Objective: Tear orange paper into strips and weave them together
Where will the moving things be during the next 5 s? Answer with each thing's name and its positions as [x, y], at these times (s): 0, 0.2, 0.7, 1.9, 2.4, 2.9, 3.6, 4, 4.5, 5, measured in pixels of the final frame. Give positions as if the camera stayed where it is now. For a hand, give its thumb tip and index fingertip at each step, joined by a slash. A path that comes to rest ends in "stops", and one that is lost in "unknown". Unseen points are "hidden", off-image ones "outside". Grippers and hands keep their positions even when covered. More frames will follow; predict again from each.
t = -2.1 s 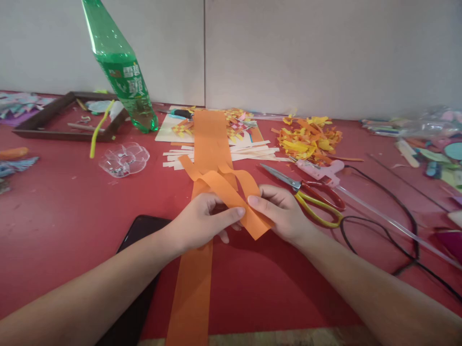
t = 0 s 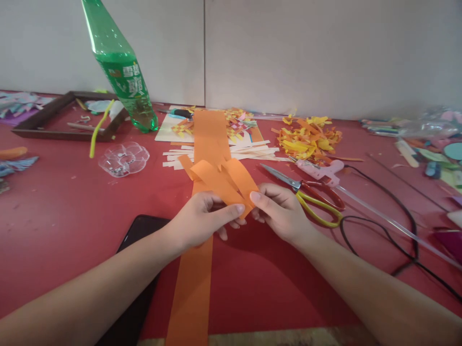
narrow orange paper strip: [239, 173] [247, 157] [248, 186] [224, 184] [262, 187] [252, 206] [301, 203] [251, 197] [268, 192] [280, 193]
narrow orange paper strip: [214, 180] [215, 186] [219, 214] stops
left hand: [245, 206]/[246, 215] [249, 207]/[244, 224] [241, 197]/[253, 207] [231, 185]/[231, 189] [221, 177]/[216, 183] [232, 202]/[230, 196] [242, 216]/[245, 204] [236, 198]/[237, 200] [240, 198]/[235, 190] [244, 209]/[242, 211]
right hand: [252, 193]/[260, 210] [261, 182]/[269, 202] [269, 201]/[279, 214] [258, 190]/[256, 180] [299, 178]/[290, 174] [244, 210]/[243, 206] [247, 206]/[240, 207] [253, 206]/[249, 204] [244, 203]/[243, 199] [243, 206]/[252, 205]

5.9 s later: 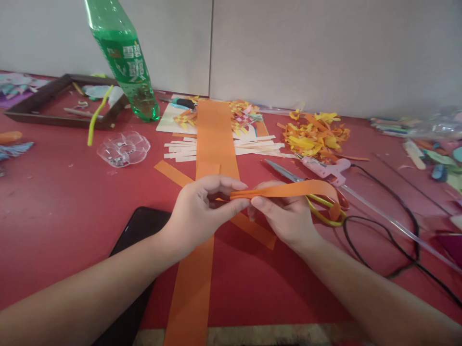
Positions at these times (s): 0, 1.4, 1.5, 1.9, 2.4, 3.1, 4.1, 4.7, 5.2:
narrow orange paper strip: [289, 189] [292, 188] [291, 188] [293, 188] [301, 185] [303, 177] [299, 181] stops
left hand: [248, 200]/[244, 191] [250, 198]/[242, 198] [250, 198]/[241, 199] [251, 198]/[243, 198] [253, 201]/[244, 194] [232, 175]/[223, 175] [246, 192]/[235, 193] [249, 198]/[240, 190] [250, 198]/[241, 193]
right hand: [252, 198]/[251, 200] [255, 194]/[251, 197] [255, 194]/[252, 197] [254, 196]/[254, 203] [252, 196]/[254, 204] [263, 181]/[266, 188] [256, 189]/[254, 193] [252, 194]/[253, 202] [251, 195]/[253, 203]

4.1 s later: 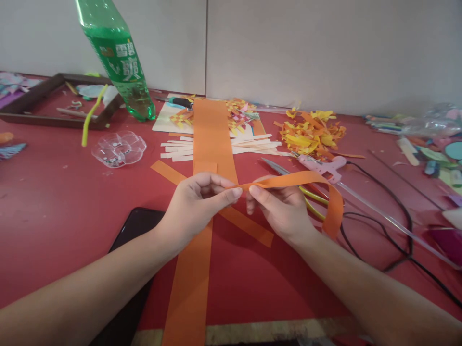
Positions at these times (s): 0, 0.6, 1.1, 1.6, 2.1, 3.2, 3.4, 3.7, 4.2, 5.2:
narrow orange paper strip: [295, 179] [294, 180] [292, 178] [294, 174] [293, 174] [287, 181] [287, 183] [289, 175] [283, 183] [282, 169]
left hand: [242, 190]/[231, 191] [245, 196]/[236, 189] [246, 196]/[237, 192] [240, 195]/[225, 186] [245, 196]/[232, 183] [247, 199]/[238, 193] [244, 200]/[235, 192] [236, 190]/[222, 182] [250, 201]/[250, 200] [243, 200]/[237, 190]
right hand: [252, 187]/[250, 191] [248, 192]/[249, 201] [247, 193]/[249, 201] [253, 186]/[255, 195] [254, 185]/[257, 193] [248, 195]/[249, 201] [246, 195]/[249, 204] [257, 183]/[259, 189] [247, 196]/[250, 203] [255, 184]/[259, 192]

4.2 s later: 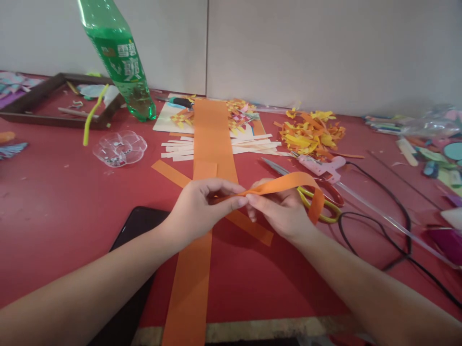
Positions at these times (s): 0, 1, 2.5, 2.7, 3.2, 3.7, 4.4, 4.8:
narrow orange paper strip: [283, 183] [282, 168] [285, 166] [277, 166] [266, 173] [257, 187] [249, 197] [247, 199]
left hand: [251, 201]/[250, 199] [244, 200]/[238, 190] [250, 206]/[248, 220] [246, 205]/[244, 218] [250, 211]/[245, 219] [250, 212]/[244, 227] [249, 209]/[246, 222] [249, 207]/[246, 217]
right hand: [247, 196]/[250, 203] [255, 184]/[259, 191] [250, 196]/[251, 203] [257, 189]/[260, 196] [251, 196]/[256, 204] [253, 190]/[259, 201] [249, 191]/[254, 200] [252, 187]/[258, 199]

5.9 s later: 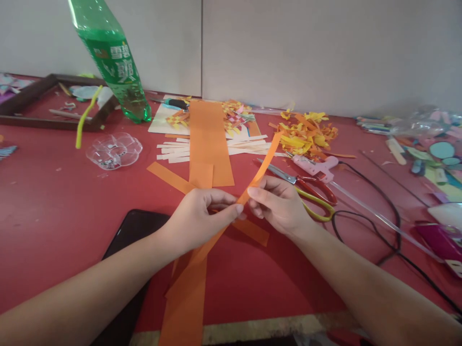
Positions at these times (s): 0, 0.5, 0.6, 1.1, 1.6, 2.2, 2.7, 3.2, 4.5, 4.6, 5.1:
narrow orange paper strip: [236, 208] [225, 226] [224, 226] [212, 236] [209, 248] [209, 249] [206, 257] [202, 260] [198, 258] [198, 259] [203, 257]
left hand: [245, 208]/[245, 216] [244, 210]/[245, 217] [244, 209]/[245, 215] [241, 207]/[240, 216] [245, 211]/[243, 223] [244, 210]/[239, 223] [245, 211]/[234, 227] [244, 211]/[239, 222] [245, 209]/[235, 207] [246, 209]/[242, 208] [243, 202]/[242, 193]
right hand: [247, 189]/[258, 199] [245, 191]/[253, 201] [245, 190]/[253, 201] [248, 186]/[258, 197] [244, 191]/[249, 202] [247, 188]/[254, 200] [243, 196]/[252, 205] [242, 201]/[251, 208] [244, 192]/[253, 201] [245, 191]/[252, 200] [241, 196]/[244, 199]

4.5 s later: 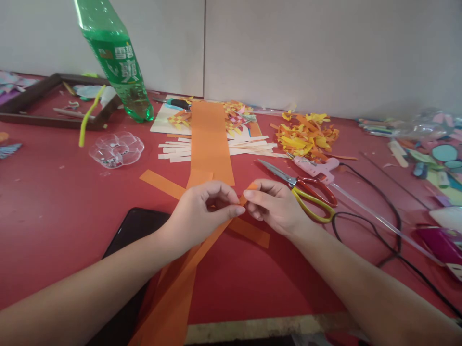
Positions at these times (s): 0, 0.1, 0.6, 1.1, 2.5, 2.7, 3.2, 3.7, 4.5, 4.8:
narrow orange paper strip: [198, 257] [198, 257] [203, 256] [212, 260] [229, 245] [268, 226] [268, 262] [273, 265] [274, 265] [271, 259]
left hand: [245, 209]/[235, 206] [246, 209]/[242, 207] [243, 202]/[242, 192] [246, 214]/[252, 188] [235, 186]/[224, 171] [230, 179]/[228, 175] [251, 211]/[239, 189] [244, 204]/[242, 208] [241, 197]/[237, 204] [235, 182]/[229, 190]
right hand: [244, 192]/[253, 200] [245, 190]/[252, 200] [241, 195]/[244, 199] [244, 196]/[250, 199] [232, 210]/[235, 217] [249, 201]/[255, 210] [243, 199]/[247, 204] [244, 196]/[246, 202] [244, 201]/[248, 206] [244, 201]/[249, 206]

